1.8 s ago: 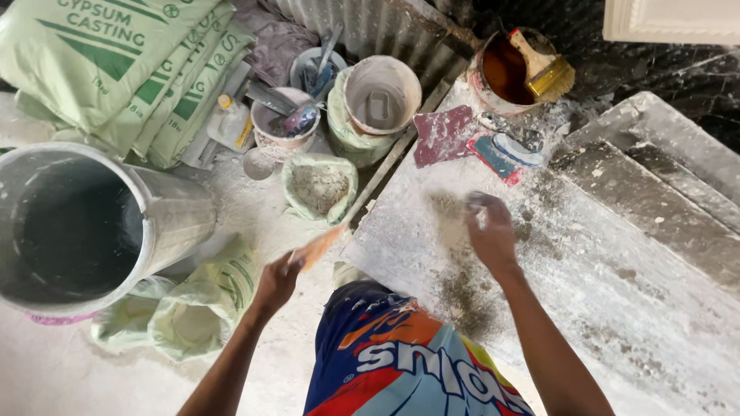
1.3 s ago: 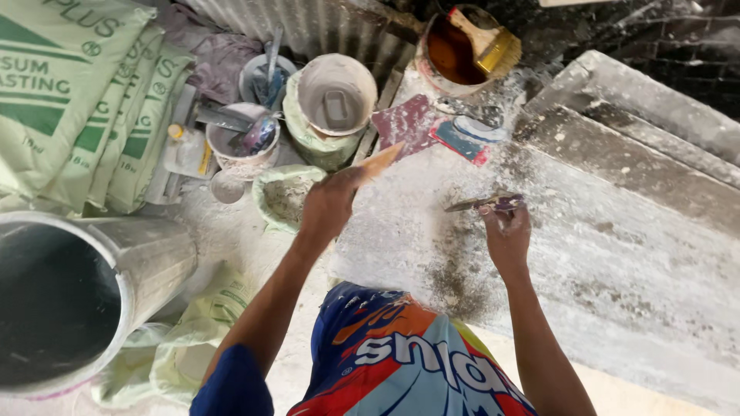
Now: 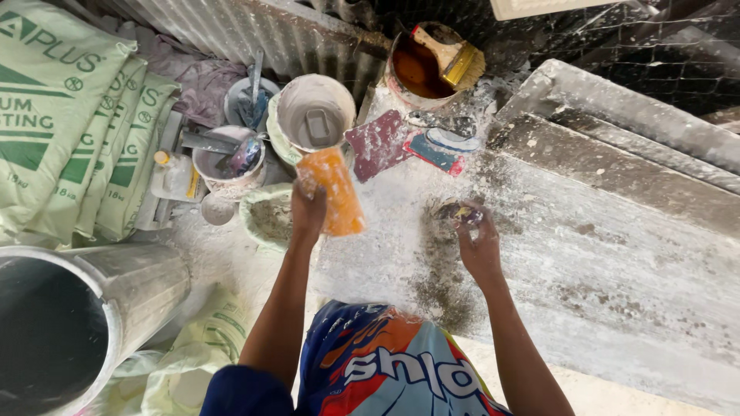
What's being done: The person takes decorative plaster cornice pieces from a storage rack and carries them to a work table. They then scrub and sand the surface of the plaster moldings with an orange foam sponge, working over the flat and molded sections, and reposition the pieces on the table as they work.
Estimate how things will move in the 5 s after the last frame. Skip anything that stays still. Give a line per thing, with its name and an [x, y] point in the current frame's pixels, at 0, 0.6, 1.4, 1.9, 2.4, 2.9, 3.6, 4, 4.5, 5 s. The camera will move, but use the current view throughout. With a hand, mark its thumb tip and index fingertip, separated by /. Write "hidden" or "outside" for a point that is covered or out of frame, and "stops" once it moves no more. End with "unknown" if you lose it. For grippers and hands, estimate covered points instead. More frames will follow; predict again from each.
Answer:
orange plastic scraper: [332, 191] [401, 155] stops
putty knife with purple and yellow handle: [459, 214] [468, 234] [395, 152] [370, 209] [401, 200] [394, 262] [392, 239] [380, 240] [393, 243] [339, 227]
putty knife with black plaster-spattered handle: [443, 122] [443, 122] [443, 122] [433, 118] [446, 202] [410, 261] [407, 259] [402, 256] [405, 256] [404, 250]
left hand: [323, 181]/[311, 167] [377, 152]/[369, 170] [396, 167]/[386, 150] [374, 224]/[365, 206] [396, 230]/[390, 203] [375, 275]/[382, 258] [371, 261]/[372, 254] [365, 262]/[363, 255] [375, 254]/[371, 249] [346, 242]/[340, 234]
right hand: [456, 222]/[465, 205] [464, 242]/[463, 220] [454, 220]/[451, 209] [438, 130]/[439, 110] [444, 217]/[447, 212] [400, 271]/[403, 274] [406, 265]/[413, 268] [404, 267]/[414, 261] [413, 264]/[411, 262] [412, 263]/[409, 252]

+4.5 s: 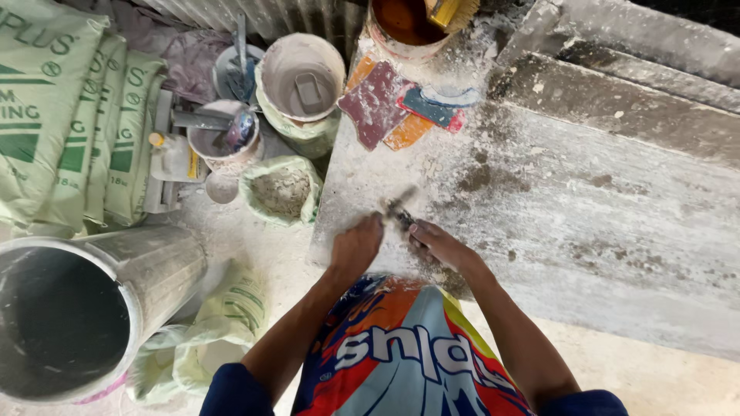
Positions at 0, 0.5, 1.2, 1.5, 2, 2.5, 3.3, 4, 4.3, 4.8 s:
putty knife with purple and yellow handle: [391, 208] [331, 195] [359, 185] [380, 137] [404, 111] stops
putty knife with black plaster-spattered handle: [406, 221] [404, 215] [414, 76] [432, 67] stops
long brown patterned cornice mold: [659, 72] [659, 72] [659, 72] [659, 72] [659, 72] [659, 72] outside [735, 339] [704, 336] [739, 361]
left hand: [374, 220]/[370, 215] [342, 210]/[336, 203] [365, 199]/[358, 193] [375, 171]/[364, 145] [480, 136]/[490, 102] [537, 82]/[540, 41] [463, 226]/[469, 213] [401, 251]/[406, 224] [376, 255]/[393, 227] [440, 286]/[472, 270]
right hand: [416, 228]/[414, 226] [412, 227]/[411, 216] [425, 71]/[424, 51] [439, 102]/[445, 82] [547, 244]/[532, 262] [594, 246]/[581, 240] outside/[738, 247] [652, 312]/[638, 294] [644, 318]/[627, 297] [673, 337]/[678, 352]

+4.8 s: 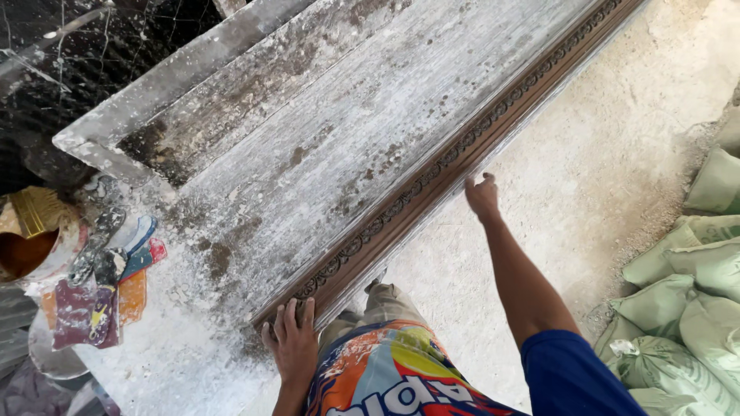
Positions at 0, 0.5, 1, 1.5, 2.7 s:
long brown patterned cornice mold: [445, 168] [437, 179] [431, 181] [434, 184] [433, 194]
left hand: [312, 329]/[308, 298] [330, 324]/[300, 290] [271, 311]/[258, 326] [285, 310]/[283, 333] [262, 333]/[259, 359]
right hand: [465, 168]/[486, 167] [432, 192]/[458, 176] [437, 183]/[466, 167] [445, 185]/[465, 173] [431, 196]/[453, 185]

